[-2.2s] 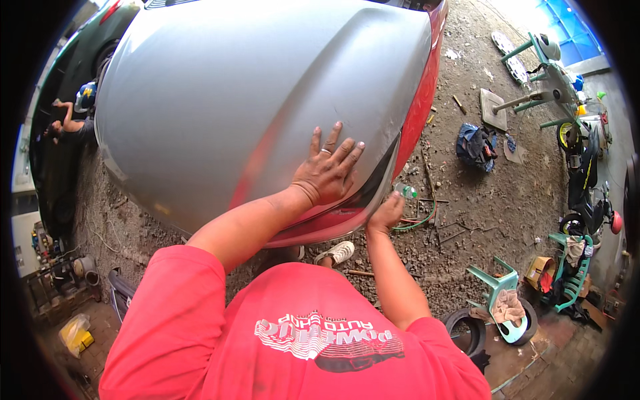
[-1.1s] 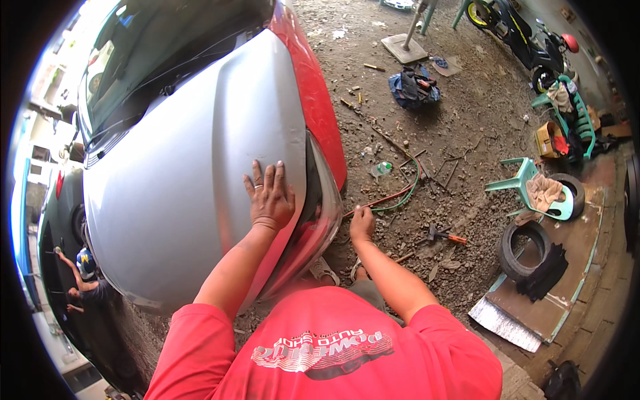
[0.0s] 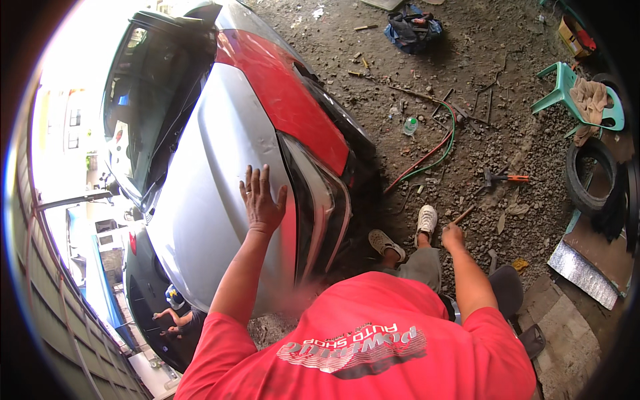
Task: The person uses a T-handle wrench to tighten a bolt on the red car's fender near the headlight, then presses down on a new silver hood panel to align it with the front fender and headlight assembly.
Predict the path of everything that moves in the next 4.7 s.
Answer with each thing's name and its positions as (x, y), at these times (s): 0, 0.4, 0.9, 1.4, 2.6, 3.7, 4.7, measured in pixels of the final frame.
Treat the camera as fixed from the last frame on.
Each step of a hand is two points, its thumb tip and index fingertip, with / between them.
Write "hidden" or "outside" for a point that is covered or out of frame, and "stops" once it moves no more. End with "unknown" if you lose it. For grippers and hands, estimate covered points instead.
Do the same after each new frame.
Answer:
silver car hood panel: (220, 195) (216, 192) (220, 189) (209, 194) (215, 130) (214, 140) (214, 140)
left hand: (282, 187)/(264, 166) (296, 190)/(285, 169) (283, 184)/(258, 170) (277, 181)/(249, 177) (282, 123)/(237, 129) (277, 97)/(239, 99) (281, 70)/(276, 72)
right hand: (447, 228)/(449, 228) (452, 228)/(454, 227) (456, 224)/(455, 226) (456, 146)/(452, 149) (228, 62)/(231, 65) (225, 43)/(225, 45) (206, 53)/(209, 59)

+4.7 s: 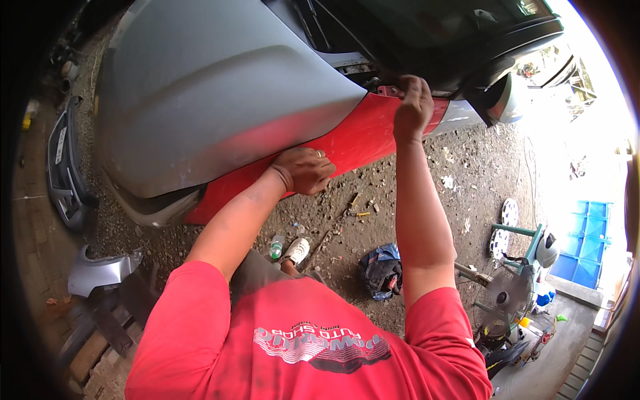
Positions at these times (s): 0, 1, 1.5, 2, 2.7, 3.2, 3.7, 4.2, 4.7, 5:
silver car hood panel: (215, 90) (209, 70) (207, 65) (219, 56) (207, 51) (196, 50) (195, 60) stops
left hand: (326, 177)/(322, 172) (350, 79)/(345, 66) (349, 96)/(345, 75) (360, 107)/(354, 91) (366, 99)/(360, 84) (355, 110)/(362, 80) (274, 185)/(294, 149) (268, 173)/(266, 135) (258, 172)/(273, 138) (286, 156)/(310, 129)
right hand: (411, 82)/(399, 80) (396, 107)/(398, 101) (379, 81)/(379, 73) (390, 74)/(390, 70) (403, 90)/(403, 86) (328, 327)/(329, 325) (333, 306)/(334, 305) (343, 317)/(342, 315) (344, 312)/(343, 311) (349, 312)/(348, 311)

